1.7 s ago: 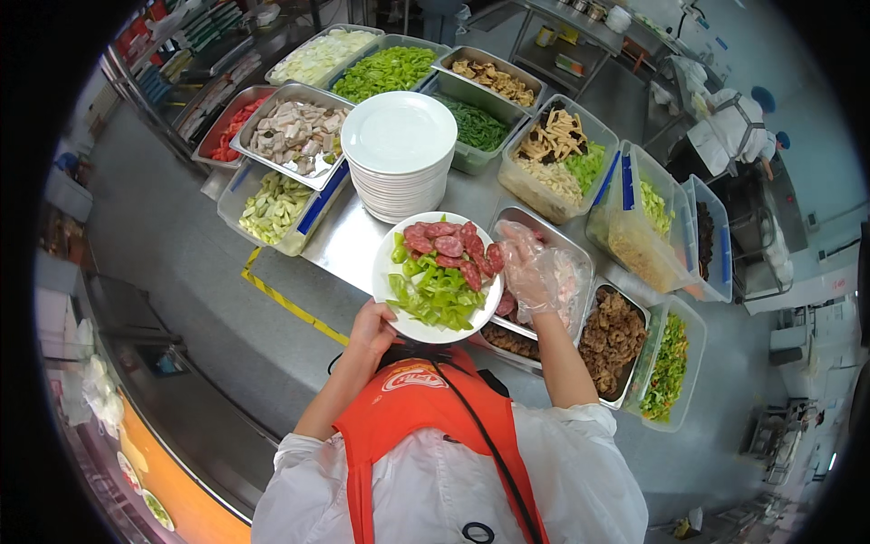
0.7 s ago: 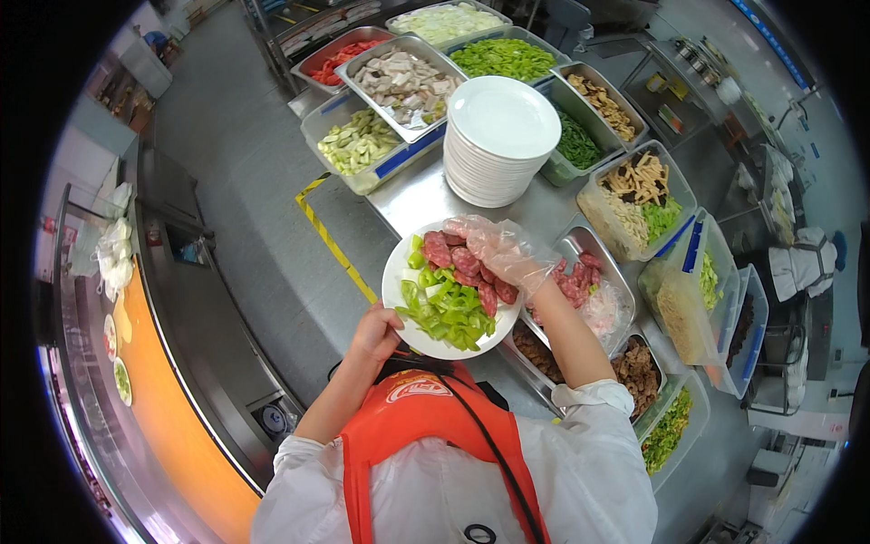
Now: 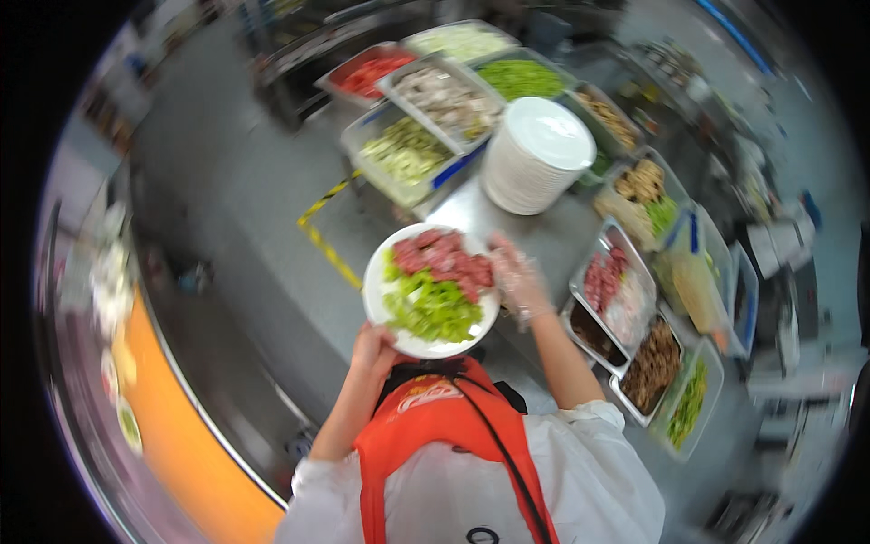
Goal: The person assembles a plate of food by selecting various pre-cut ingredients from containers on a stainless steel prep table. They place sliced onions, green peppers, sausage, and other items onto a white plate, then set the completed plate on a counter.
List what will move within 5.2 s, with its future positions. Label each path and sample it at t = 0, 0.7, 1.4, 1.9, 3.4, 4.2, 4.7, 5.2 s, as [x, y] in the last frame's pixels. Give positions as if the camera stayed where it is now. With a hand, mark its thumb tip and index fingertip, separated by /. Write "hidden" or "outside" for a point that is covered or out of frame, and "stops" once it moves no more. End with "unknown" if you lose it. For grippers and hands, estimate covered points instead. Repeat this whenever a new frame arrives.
white plate with sausage and green peppers: [431, 291] [462, 285] [538, 264] [525, 249] [563, 209] [605, 218] [595, 224] [589, 229]
left hand: [391, 337]/[395, 308] [426, 330]/[425, 297] [503, 305]/[498, 275] [480, 279]/[483, 250] [547, 223]/[535, 203] [580, 230]/[573, 215] [570, 234]/[565, 218] [569, 236]/[563, 223]
right hand: [495, 257]/[495, 236] [459, 254]/[464, 238] [585, 202]/[576, 196] [559, 215]/[557, 204] [625, 197]/[626, 195] [625, 204]/[620, 193] [661, 185]/[662, 184] [634, 162]/[635, 158]

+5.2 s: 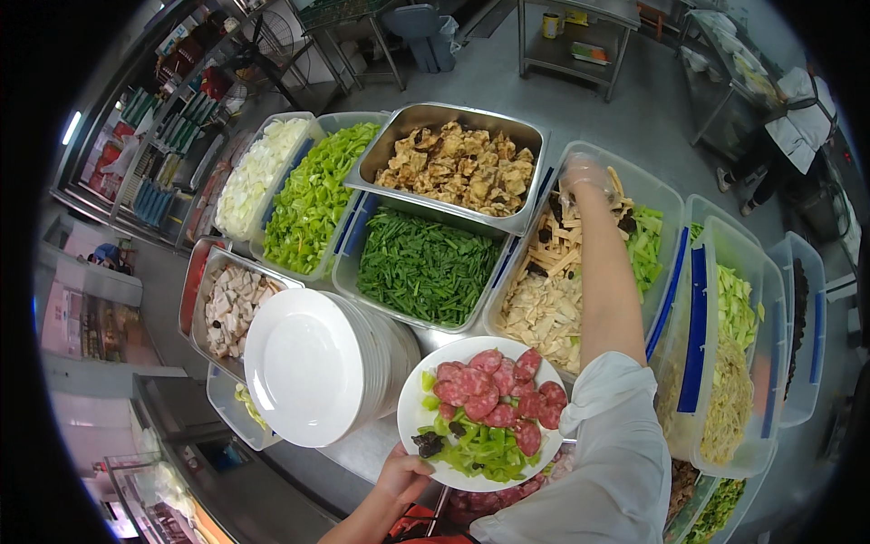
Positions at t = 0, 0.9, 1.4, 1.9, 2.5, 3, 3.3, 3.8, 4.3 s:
white plate with sausage and green peppers: [483, 413] [477, 413] [475, 413] [474, 414] [482, 408] [486, 405] [476, 408] [485, 405] [430, 489]
first pinch of black wood ear mushrooms: [428, 443] [421, 443] [417, 441] [417, 445] [427, 435] [432, 432] [425, 438] [425, 427] [394, 495]
handful of black wood ear mushrooms: hidden hidden [620, 203] [559, 184] [611, 200] [587, 212] [592, 226] [606, 273] [379, 528]
left hand: [427, 472]/[433, 428] [419, 470]/[427, 422] [416, 468]/[426, 420] [416, 471]/[424, 424] [425, 465]/[433, 423] [426, 466]/[436, 418] [425, 466]/[430, 426] [421, 464]/[435, 419] [392, 525]/[395, 485]
right hand: [570, 174]/[570, 164] [554, 208]/[560, 191] [614, 198]/[613, 184] [567, 193]/[568, 178] [607, 194]/[617, 185] [578, 214]/[583, 201] [571, 204]/[572, 197] [604, 244]/[609, 233] [385, 531]/[365, 522]

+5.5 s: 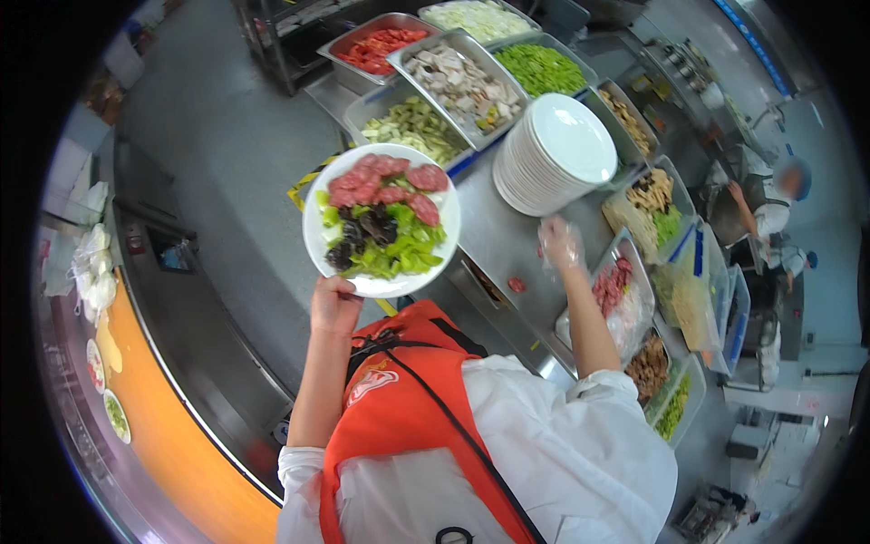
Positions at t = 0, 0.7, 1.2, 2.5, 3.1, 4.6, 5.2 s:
white plate with sausage and green peppers: [382, 220] [405, 235] [411, 236] [399, 219] [342, 268] [300, 366] [338, 402]
first pinch of black wood ear mushrooms: [340, 254] [359, 253] [364, 251] [352, 241] [331, 324] [331, 378] [372, 398]
handful of black wood ear mushrooms: [372, 224] [393, 244] [397, 240] [387, 225] [340, 277] [304, 370] [343, 407]
left hand: [349, 286]/[344, 249] [355, 283]/[363, 250] [360, 280]/[374, 248] [348, 273]/[357, 240] [351, 348]/[325, 314] [341, 365]/[329, 376] [373, 380]/[371, 396]
right hand: [544, 226]/[547, 222] [502, 217]/[501, 205] [512, 272]/[519, 266] [482, 177]/[478, 163] [393, 167]/[357, 194] [330, 167]/[331, 181] [264, 128]/[267, 137]

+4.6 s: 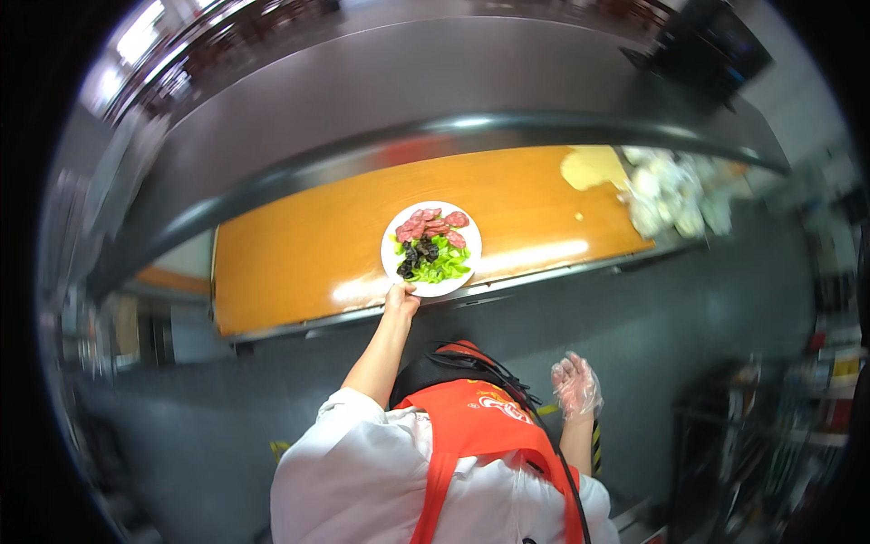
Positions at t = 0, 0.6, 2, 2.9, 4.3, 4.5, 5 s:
white plate with sausage and green peppers: [431, 249] [384, 264] hidden hidden hidden hidden hidden
white round plate: outside outside outside outside outside outside [715, 450]
first pinch of black wood ear mushrooms: [406, 269] [371, 294] hidden hidden hidden hidden hidden
handful of black wood ear mushrooms: [426, 250] [378, 265] hidden hidden hidden hidden hidden
left hand: [412, 285]/[409, 269] [384, 305]/[373, 295] [339, 131]/[337, 122] [421, 388]/[434, 394] [612, 428]/[614, 431] [628, 472]/[628, 477] [688, 421]/[689, 432]
right hand: [585, 359]/[572, 355] [649, 306]/[639, 307] [396, 210]/[396, 212] [372, 449]/[382, 457] outside outside [663, 500]/[652, 510]

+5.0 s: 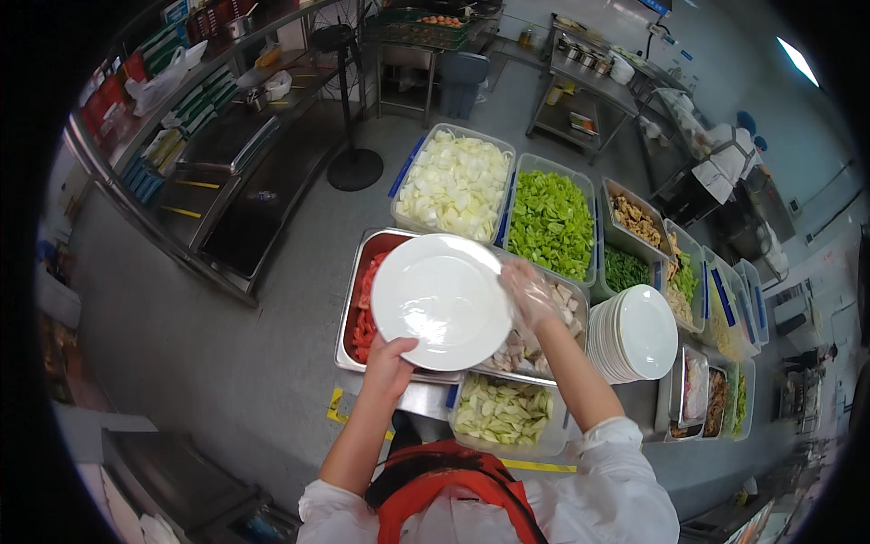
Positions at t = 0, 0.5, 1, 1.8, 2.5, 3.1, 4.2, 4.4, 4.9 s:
white round plate: [443, 302] [384, 269] [411, 225] [478, 203] [511, 211] [497, 209] [516, 208] [518, 206] [504, 227]
handful of sliced onions: hidden [436, 198] [453, 201] [484, 202] [501, 215] [489, 218] hidden hidden hidden
handful of chopped green peppers: hidden hidden hidden [554, 217] [515, 193] [500, 208] [505, 202] [515, 204] [499, 224]
left hand: [416, 343]/[407, 308] [364, 311]/[352, 286] [396, 254]/[386, 233] [448, 227]/[448, 214] [479, 226]/[480, 211] [465, 228]/[466, 216] [482, 225]/[483, 211] [481, 225]/[483, 210] [465, 248]/[467, 229]
right hand: [506, 272]/[510, 259] [435, 211]/[431, 186] [447, 192]/[448, 187] [545, 225]/[553, 199] [517, 205]/[521, 178] [548, 250]/[548, 229] [535, 167]/[532, 163] [571, 165]/[570, 163] [547, 196]/[545, 183]

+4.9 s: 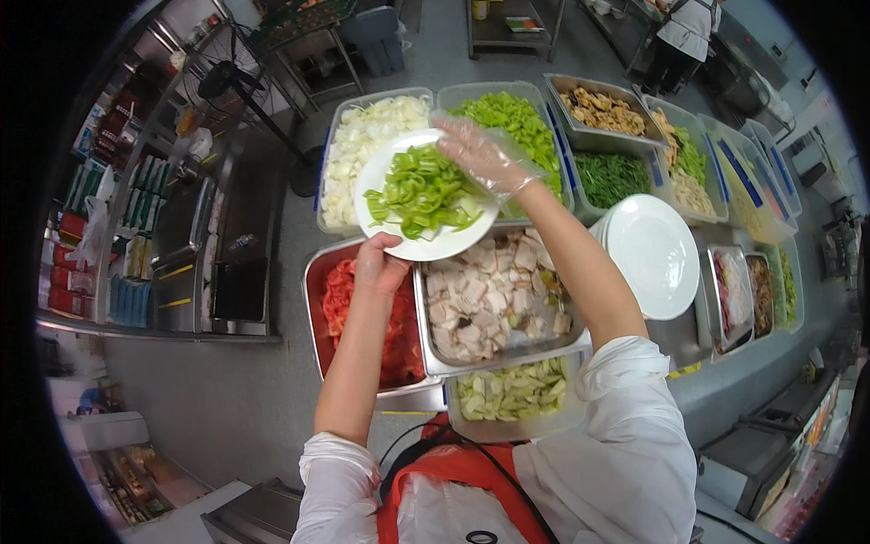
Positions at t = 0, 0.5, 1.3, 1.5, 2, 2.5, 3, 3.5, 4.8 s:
white round plate: [427, 194] [374, 278] [415, 371] [435, 363] [505, 313] [523, 318] [519, 330] [517, 333] [480, 349]
handful of chopped green peppers: [424, 190] [377, 273] [416, 365] [436, 357] [506, 311] [528, 317] [526, 334] [523, 338] [485, 355]
handful of pale pork slices: hidden [552, 266] [524, 252] [537, 234] [514, 264] [526, 282] [519, 314] [503, 320] [454, 317]
left hand: [394, 239]/[395, 211] [353, 339]/[345, 300] [416, 430]/[399, 394] [433, 420]/[415, 385] [484, 367]/[469, 327] [497, 370]/[486, 325] [492, 381]/[483, 341] [489, 383]/[481, 342] [457, 407]/[447, 367]
right hand: [447, 143]/[445, 125] [543, 258]/[551, 232] [519, 254]/[512, 233] [526, 236]/[522, 220] [523, 280]/[514, 263] [539, 288]/[522, 271] [532, 315]/[509, 291] [509, 322]/[502, 307] [500, 316]/[480, 282]

